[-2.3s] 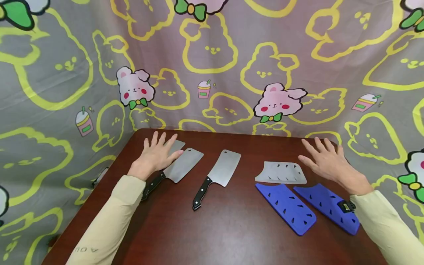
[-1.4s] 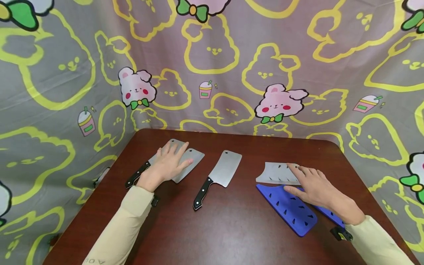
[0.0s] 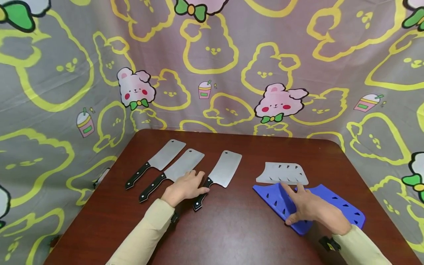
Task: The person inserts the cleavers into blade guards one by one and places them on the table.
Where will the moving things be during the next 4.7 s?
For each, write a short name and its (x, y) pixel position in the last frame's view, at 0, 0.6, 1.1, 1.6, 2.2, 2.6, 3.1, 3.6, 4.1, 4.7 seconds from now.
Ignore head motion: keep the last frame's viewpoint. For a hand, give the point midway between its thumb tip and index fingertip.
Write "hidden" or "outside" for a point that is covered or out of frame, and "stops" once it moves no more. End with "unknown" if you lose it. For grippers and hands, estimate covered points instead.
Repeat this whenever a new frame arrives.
steel cleaver with black handle: (220, 174) (220, 174) (221, 176) (218, 171) (214, 161) (215, 159) stops
blue plastic blade guard: (282, 204) (272, 190) (270, 185) (269, 184) (269, 184) (277, 178) (289, 165) (295, 162) stops
left hand: (206, 182) (207, 188) (203, 184) (198, 166) (198, 166) (197, 164) (195, 160) stops
right hand: (283, 202) (279, 192) (276, 186) (274, 184) (274, 182) (281, 171) (299, 151) (314, 148) (318, 148) (317, 149)

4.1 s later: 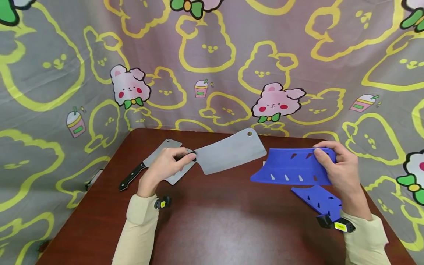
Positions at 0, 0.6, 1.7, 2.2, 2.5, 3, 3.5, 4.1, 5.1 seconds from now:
steel cleaver with black handle: (214, 158) (213, 158) (221, 164) (223, 183) (225, 181) (219, 182) (219, 183) (217, 185) (219, 181)
blue plastic blade guard: (293, 166) (294, 166) (298, 168) (296, 178) (297, 176) (291, 176) (290, 177) (289, 179) (284, 177)
left hand: (190, 162) (188, 162) (194, 169) (195, 181) (199, 180) (195, 181) (194, 181) (192, 183) (197, 181)
right hand: (316, 149) (316, 150) (321, 149) (316, 153) (318, 153) (308, 153) (307, 153) (306, 154) (304, 154)

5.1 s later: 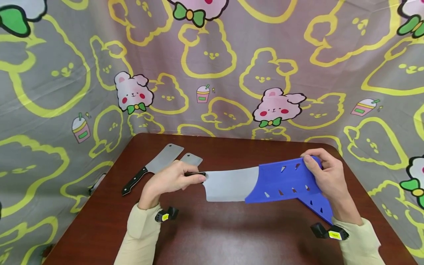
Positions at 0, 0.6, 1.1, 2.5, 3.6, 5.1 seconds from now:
steel cleaver with black handle: (221, 185) (226, 190) (228, 187) (233, 212) stops
steel cleaver with black handle: (189, 159) (189, 159) (189, 159) (189, 159) (180, 177) (187, 183)
blue plastic blade guard: (286, 180) (273, 187) (258, 189) (258, 224) stops
blue plastic blade guard: (319, 206) (319, 206) (319, 206) (319, 206) (332, 213) (321, 204)
left hand: (198, 184) (205, 186) (214, 187) (175, 191) (156, 188) (159, 194)
right hand: (304, 157) (292, 162) (275, 168) (269, 203) (308, 197) (330, 204)

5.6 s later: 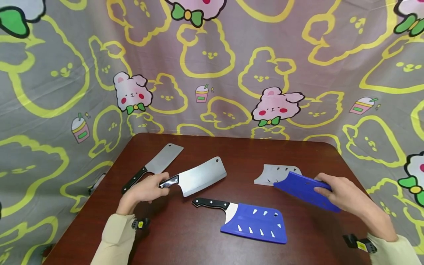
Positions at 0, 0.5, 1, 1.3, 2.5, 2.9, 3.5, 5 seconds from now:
steel cleaver with black handle: (192, 180) (201, 174) (209, 172) (211, 171) (214, 169) (213, 170) (214, 174) (214, 197)
blue plastic blade guard: (307, 191) (298, 183) (299, 175) (297, 175) (294, 179) (295, 179) (295, 183) (289, 189)
left hand: (167, 189) (176, 180) (182, 179) (183, 179) (185, 177) (183, 179) (183, 182) (185, 199)
right hand: (315, 189) (310, 174) (314, 164) (312, 163) (308, 162) (310, 162) (311, 165) (299, 168)

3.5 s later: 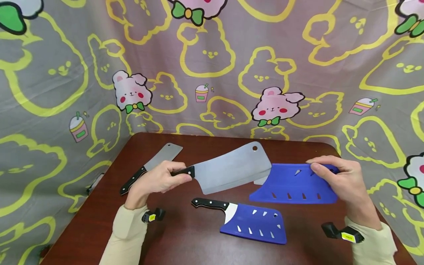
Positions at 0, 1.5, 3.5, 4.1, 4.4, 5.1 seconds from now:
steel cleaver with black handle: (214, 174) (213, 198) (222, 205) stops
blue plastic blade guard: (296, 183) (289, 190) hidden (276, 200) (271, 204) (254, 211)
left hand: (183, 182) (185, 200) (194, 206) (199, 206) (206, 207) (212, 207)
right hand: (312, 165) (300, 169) unknown

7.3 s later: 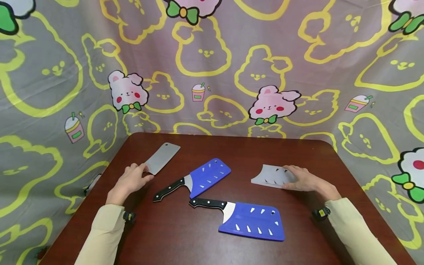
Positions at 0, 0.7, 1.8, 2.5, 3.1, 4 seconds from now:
steel cleaver with black handle: (155, 163) (156, 163) (152, 162) (158, 162) (182, 159) (204, 168)
translucent white blade guard: (276, 177) (278, 177) (280, 179) (278, 177) (283, 161) (280, 164)
left hand: (149, 176) (144, 176) (132, 179) (139, 176) (163, 170) (180, 178)
right hand: (283, 177) (283, 179) (283, 178) (284, 173) (292, 154) (290, 146)

